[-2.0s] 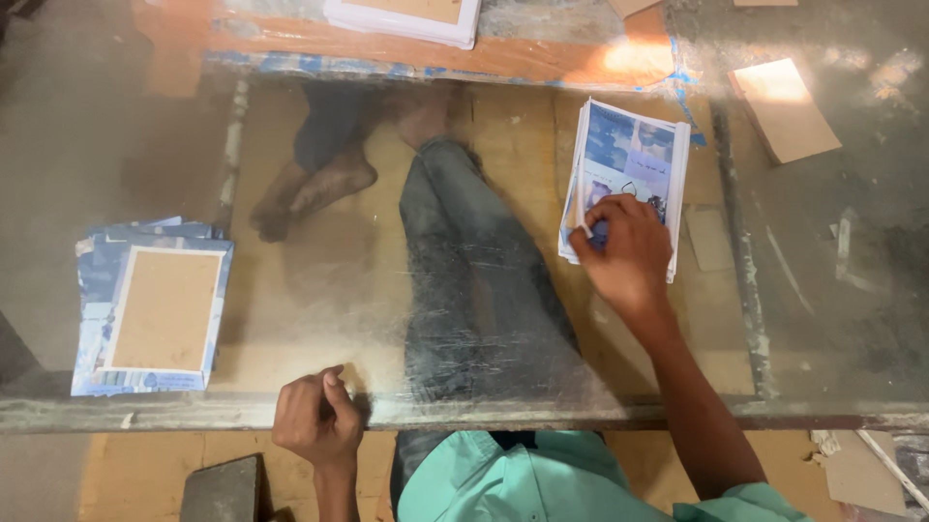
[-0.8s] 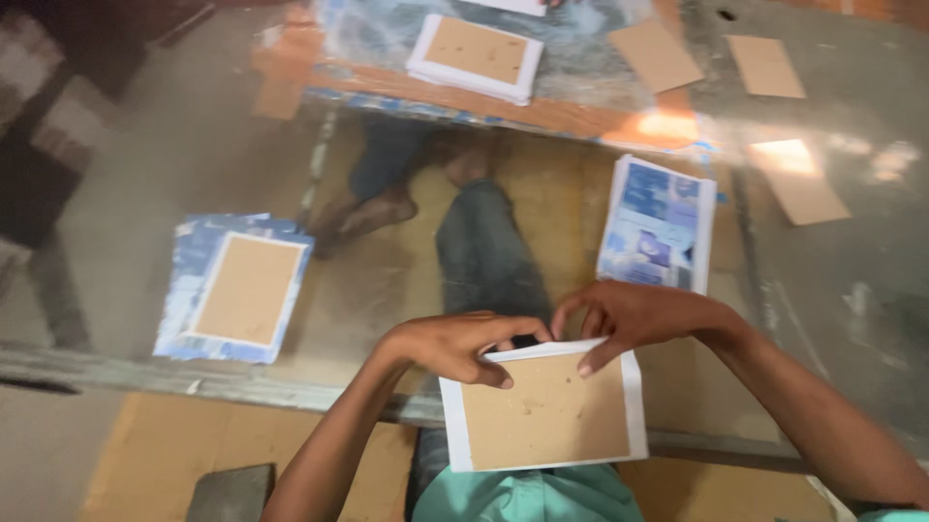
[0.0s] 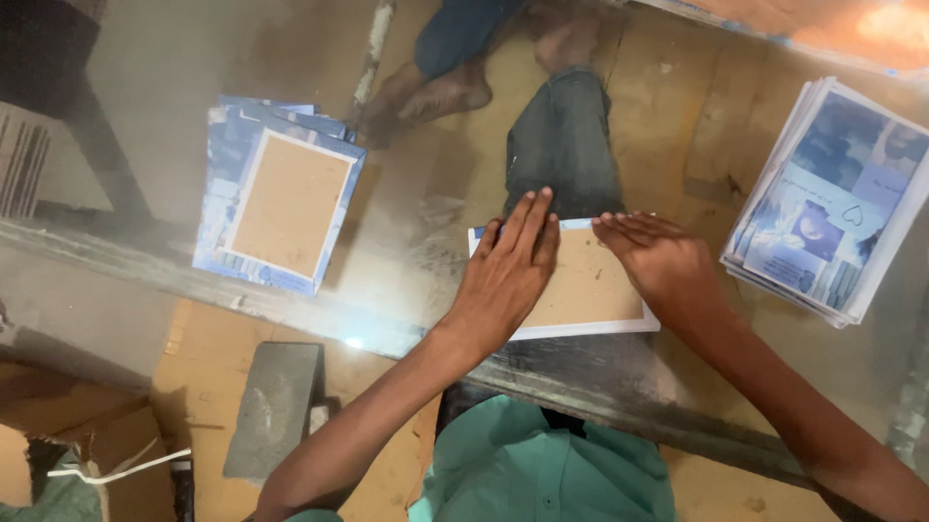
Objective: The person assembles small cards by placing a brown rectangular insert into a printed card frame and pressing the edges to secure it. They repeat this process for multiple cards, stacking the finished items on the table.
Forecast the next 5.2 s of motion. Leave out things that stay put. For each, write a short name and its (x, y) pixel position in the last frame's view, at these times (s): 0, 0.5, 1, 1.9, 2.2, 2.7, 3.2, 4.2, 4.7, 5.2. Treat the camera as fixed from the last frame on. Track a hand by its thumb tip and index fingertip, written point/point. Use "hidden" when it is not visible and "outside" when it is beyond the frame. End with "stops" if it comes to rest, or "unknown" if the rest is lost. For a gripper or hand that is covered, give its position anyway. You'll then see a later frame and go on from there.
blue printed card with brown insert: (566, 278) (559, 269) (565, 276) (581, 279) (559, 274) (555, 270) (552, 273) (540, 283) (546, 279) (520, 318)
left hand: (525, 266)/(547, 216) (523, 271)/(550, 238) (536, 275)/(546, 242) (613, 308)/(578, 218) (541, 290)/(479, 212) (561, 288)/(509, 206) (513, 275)/(458, 208) (566, 243)/(530, 254) (474, 239)/(465, 194) (517, 307)/(547, 267)
right hand: (619, 249)/(601, 223) (570, 270)/(554, 221) (559, 301)/(586, 219) (569, 305)/(603, 214) (577, 290)/(636, 209) (568, 266)/(624, 200) (612, 262)/(683, 208) (544, 309)/(675, 226) (605, 291)/(586, 277) (574, 299)/(563, 258)

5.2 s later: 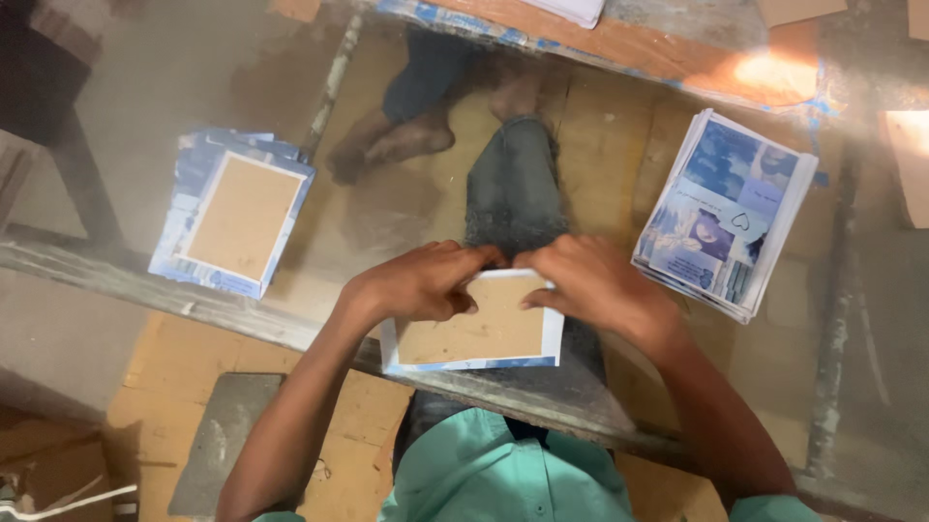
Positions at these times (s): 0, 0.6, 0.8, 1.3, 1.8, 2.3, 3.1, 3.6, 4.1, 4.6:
blue printed card with brown insert: (473, 319) (469, 260) (469, 260) (472, 265) (469, 257) (480, 253) (503, 300) (503, 301) (509, 282) (497, 301)
left hand: (470, 308)/(496, 273) (463, 254)/(471, 217) (469, 256)/(477, 227) (469, 264)/(477, 238) (449, 281)/(402, 232) (452, 243)/(428, 197) (487, 252)/(493, 237) (448, 219)/(472, 236) (473, 209)/(487, 218) (451, 242)/(467, 224)
right hand: (520, 299)/(510, 266) (512, 230)/(505, 209) (517, 231)/(510, 215) (491, 278)/(517, 204) (489, 272)/(514, 198) (486, 307)/(512, 226) (529, 246)/(539, 190) (550, 222)/(530, 231) (553, 216)/(529, 211) (521, 243)/(520, 226)

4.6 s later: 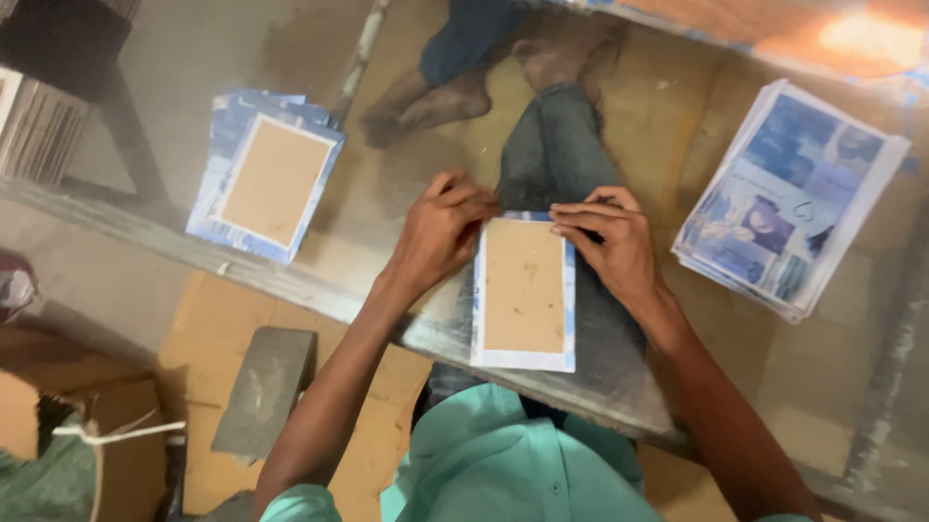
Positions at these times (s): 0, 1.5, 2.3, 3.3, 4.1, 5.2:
blue printed card with brown insert: (524, 290) (514, 289) (506, 283) (536, 283) (530, 291) (528, 309)
left hand: (480, 226)/(498, 207) (631, 145)/(661, 100) (541, 204)/(504, 210) (481, 206)/(506, 229) (497, 209)/(505, 233) (482, 244)/(496, 233)
right hand: (554, 230)/(554, 212) (525, 291)/(609, 192) (536, 306)/(598, 217) (593, 226)/(572, 231) (586, 227)/(571, 232) (559, 262)/(561, 238)

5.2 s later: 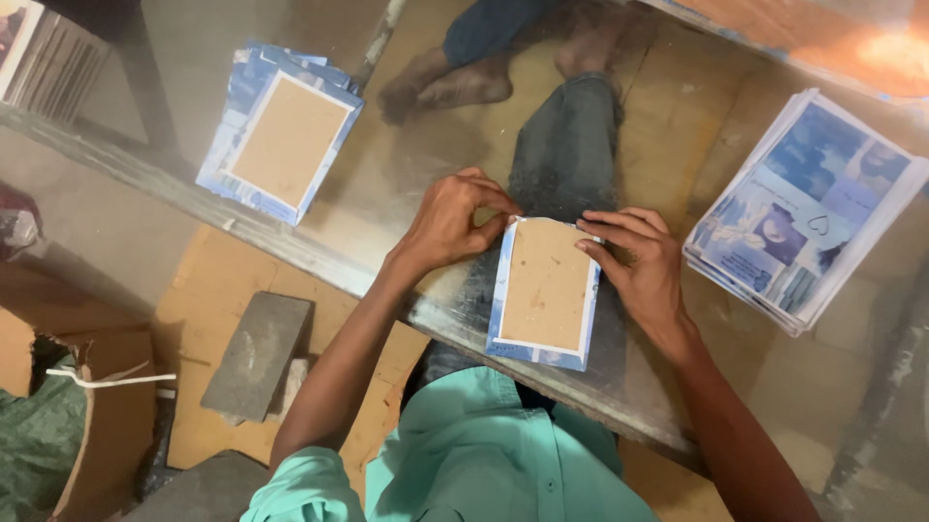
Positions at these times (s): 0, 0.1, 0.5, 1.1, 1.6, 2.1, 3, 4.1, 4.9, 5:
blue printed card with brown insert: (546, 291) (546, 292) (547, 288) (531, 282) (549, 285) (551, 281) (547, 291) (546, 287) outside outside
left hand: (504, 221)/(520, 211) (512, 225)/(523, 208) (538, 261)/(551, 227) (533, 74)/(535, 46) (622, 92)/(623, 38) (641, 110)/(636, 60) (561, 198)/(578, 129) (497, 209)/(534, 156) (247, 194)/(227, 166) (244, 197)/(223, 177)
right hand: (582, 246)/(586, 222) (584, 246)/(587, 225) (579, 251)/(587, 227) (535, 290)/(543, 229) (552, 293)/(621, 218) (551, 286)/(634, 215) (547, 295)/(604, 218) (527, 332)/(573, 232) (539, 303)/(577, 240) (542, 298)/(574, 237)

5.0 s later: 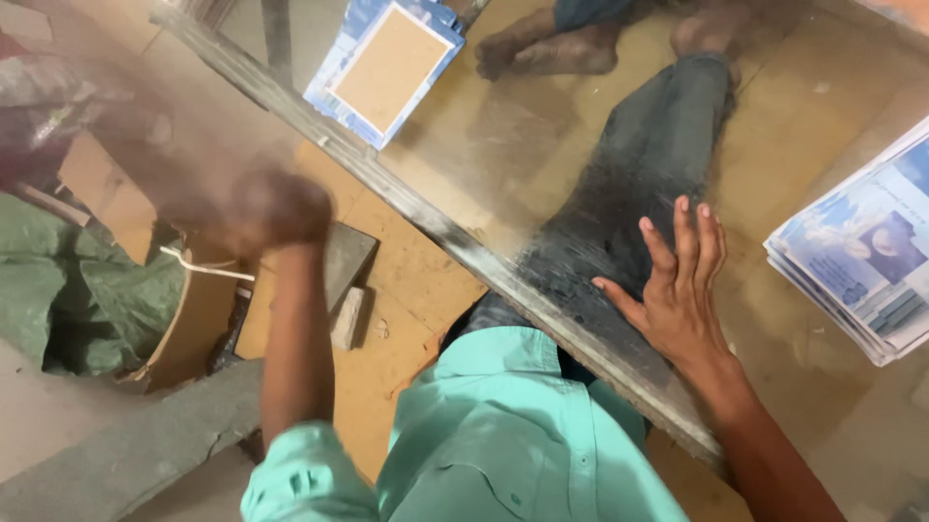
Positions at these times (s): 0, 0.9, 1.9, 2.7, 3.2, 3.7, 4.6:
blue printed card with brown insert: (123, 167) (376, 26) (381, 56) stops
blue printed card with brown insert: (878, 244) (878, 244) outside (638, 306) (593, 303) (616, 238) (616, 235)
left hand: (339, 120)/(325, 97) (407, 138)/(393, 78) (453, 201)/(474, 196) (591, 269)/(645, 255) (576, 259)/(606, 261) (585, 181)/(622, 158) (599, 198)/(617, 180)
right hand: (600, 279)/(649, 218) (693, 239)/(738, 208) outside (761, 233)/(736, 241) (634, 284)/(639, 269) (661, 202)/(675, 169) (615, 221)/(649, 154)

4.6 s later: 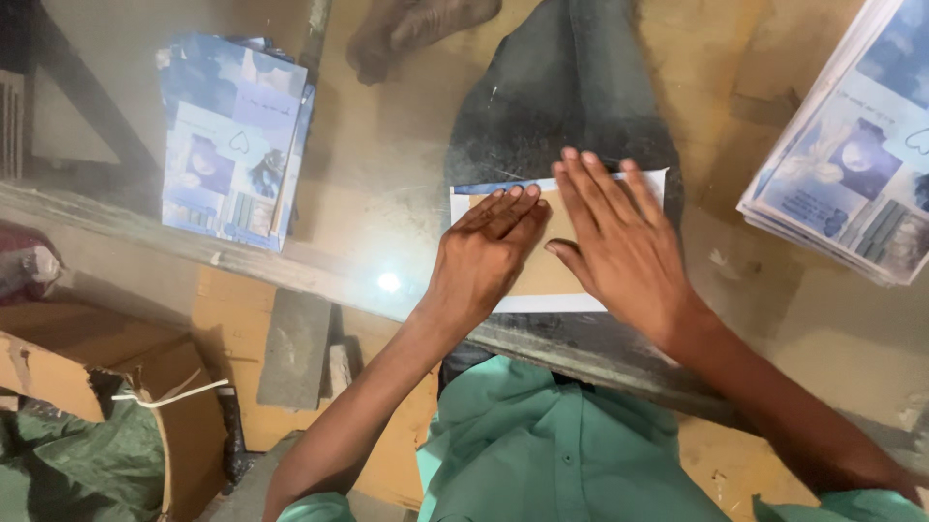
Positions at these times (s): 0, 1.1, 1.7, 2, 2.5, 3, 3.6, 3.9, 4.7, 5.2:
blue printed card with brown insert: (559, 242) (545, 239) (567, 250) (581, 338) (572, 250) (571, 221) (557, 212) (561, 207) (552, 221) (547, 236)
left hand: (527, 231)/(539, 206) (484, 231)/(438, 173) (507, 287)/(513, 268) (490, 328)/(514, 217) (522, 252)/(557, 193) (519, 231)/(532, 175) (524, 237)/(534, 194) (523, 238)/(530, 210) (513, 267)/(450, 188) (561, 336)/(518, 254)
right hand: (552, 250)/(562, 172) (572, 262)/(626, 168) (609, 290)/(627, 226) (603, 343)/(597, 307) (618, 251)/(622, 192) (605, 207)/(596, 161) (560, 233)/(550, 173) (566, 228)/(563, 175) (563, 248)/(625, 160) (562, 296)/(537, 241)

